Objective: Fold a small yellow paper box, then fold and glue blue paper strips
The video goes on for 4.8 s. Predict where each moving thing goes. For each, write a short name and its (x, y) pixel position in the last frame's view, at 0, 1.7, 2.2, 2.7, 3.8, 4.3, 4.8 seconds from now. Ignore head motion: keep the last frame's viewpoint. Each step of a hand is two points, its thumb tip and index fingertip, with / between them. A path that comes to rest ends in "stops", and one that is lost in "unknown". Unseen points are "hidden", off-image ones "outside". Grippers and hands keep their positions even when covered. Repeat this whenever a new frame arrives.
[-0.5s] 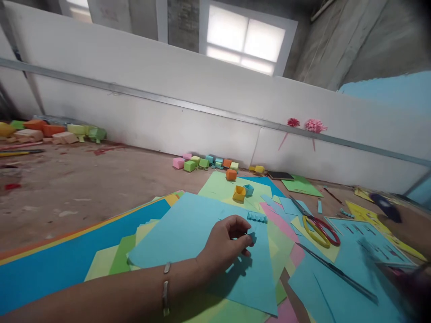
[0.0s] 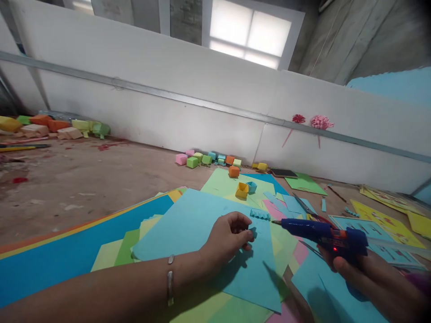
blue hot glue gun: (330, 239) (321, 259) (362, 217) hidden (362, 227) stops
small folded blue paper strip: (251, 233) (262, 246) (261, 243) (264, 242) (271, 257) (272, 263) (270, 257)
left hand: (259, 234)/(251, 226) (268, 252)/(262, 239) (271, 251)/(263, 239) (272, 248)/(262, 237) (281, 264)/(273, 258) (282, 270)/(275, 262) (277, 258)/(269, 248)
right hand: (331, 259)/(338, 275) (316, 280)/(295, 261) (358, 226)/(362, 224) (315, 218)/(308, 207) (281, 253)/(271, 253) (276, 258)/(271, 265) (280, 256)/(275, 261)

